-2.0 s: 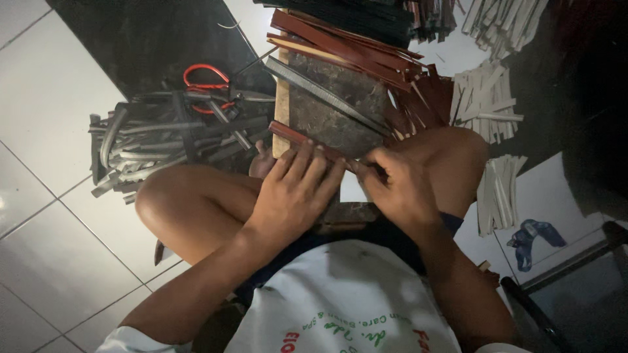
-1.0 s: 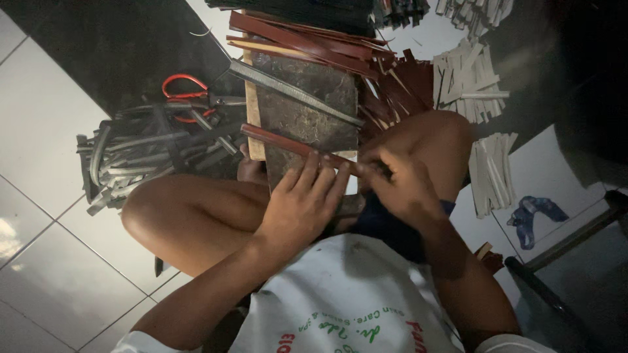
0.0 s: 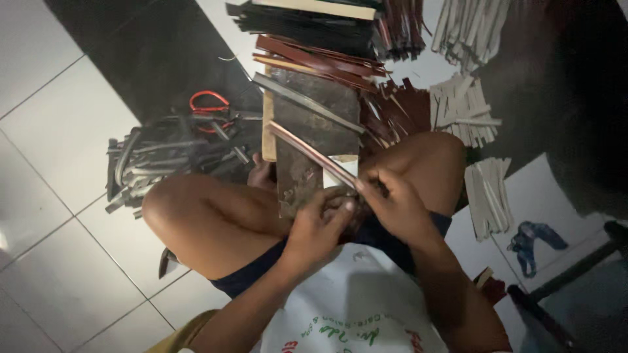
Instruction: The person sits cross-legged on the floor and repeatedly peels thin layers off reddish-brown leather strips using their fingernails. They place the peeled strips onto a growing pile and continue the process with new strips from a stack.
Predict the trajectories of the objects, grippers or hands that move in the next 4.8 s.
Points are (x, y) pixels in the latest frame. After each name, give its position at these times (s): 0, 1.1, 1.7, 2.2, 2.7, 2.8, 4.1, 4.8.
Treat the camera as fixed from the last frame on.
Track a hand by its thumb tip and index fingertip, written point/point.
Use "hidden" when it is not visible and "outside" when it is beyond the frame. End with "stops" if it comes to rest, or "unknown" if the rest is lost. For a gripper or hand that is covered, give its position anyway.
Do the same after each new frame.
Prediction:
reddish-brown leather strip: (316, 157) (444, 77) hidden hidden hidden hidden hidden hidden
dark gray strip: (308, 103) (308, 103) (308, 103) (308, 103) (317, 102) (323, 115) hidden hidden
left hand: (350, 203)/(350, 192) (294, 145)/(302, 155) (278, 147)/(283, 149) (278, 133)/(277, 127) (261, 72)/(257, 64) (273, 95)/(270, 87) (283, 145)/(276, 134) (290, 138)/(278, 132)
right hand: (359, 183)/(358, 183) (473, 148)/(471, 145) (392, 35)/(401, 26) (345, 73)/(349, 61) (317, 60)/(324, 50) (323, 61)/(328, 53) (328, 150)/(329, 151) (327, 151)/(328, 150)

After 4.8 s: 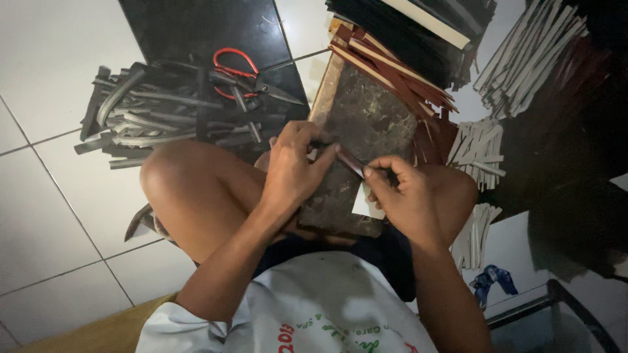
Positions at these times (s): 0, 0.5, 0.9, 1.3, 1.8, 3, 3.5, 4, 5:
reddish-brown leather strip: (351, 162) (355, 167) (356, 168) (357, 169) (350, 162) (354, 166) (339, 158) stops
left hand: (336, 148)/(324, 138) (330, 162)/(343, 149) (327, 168)/(343, 157) (324, 182)/(340, 158) (324, 181)/(345, 153) (340, 190)/(357, 165) (332, 190)/(351, 161) (335, 192)/(354, 165) (359, 205)/(379, 181)
right hand: (367, 173)/(366, 170) (371, 177)/(380, 178) (370, 176)/(378, 177) (370, 177)/(379, 175) (355, 163)/(368, 160) (373, 183)/(383, 175) (376, 188)/(385, 175) (381, 185)/(389, 181) (404, 200)/(404, 182)

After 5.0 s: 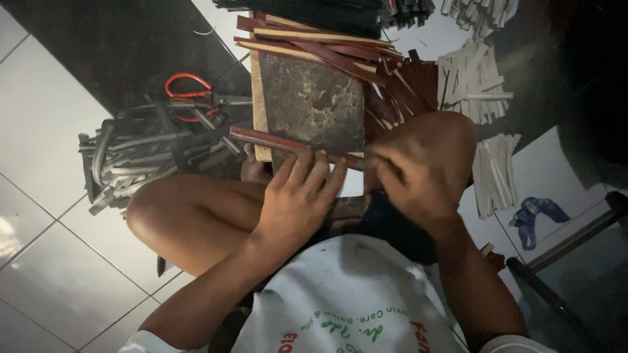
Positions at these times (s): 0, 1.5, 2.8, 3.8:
reddish-brown leather strip: (297, 148) (363, 181) hidden hidden
left hand: (329, 187)/(340, 156) (341, 153)/(341, 154) (282, 143)/(287, 134) (274, 157)/(275, 148)
right hand: (379, 165)/(374, 146) (403, 231)/(397, 233) outside outside

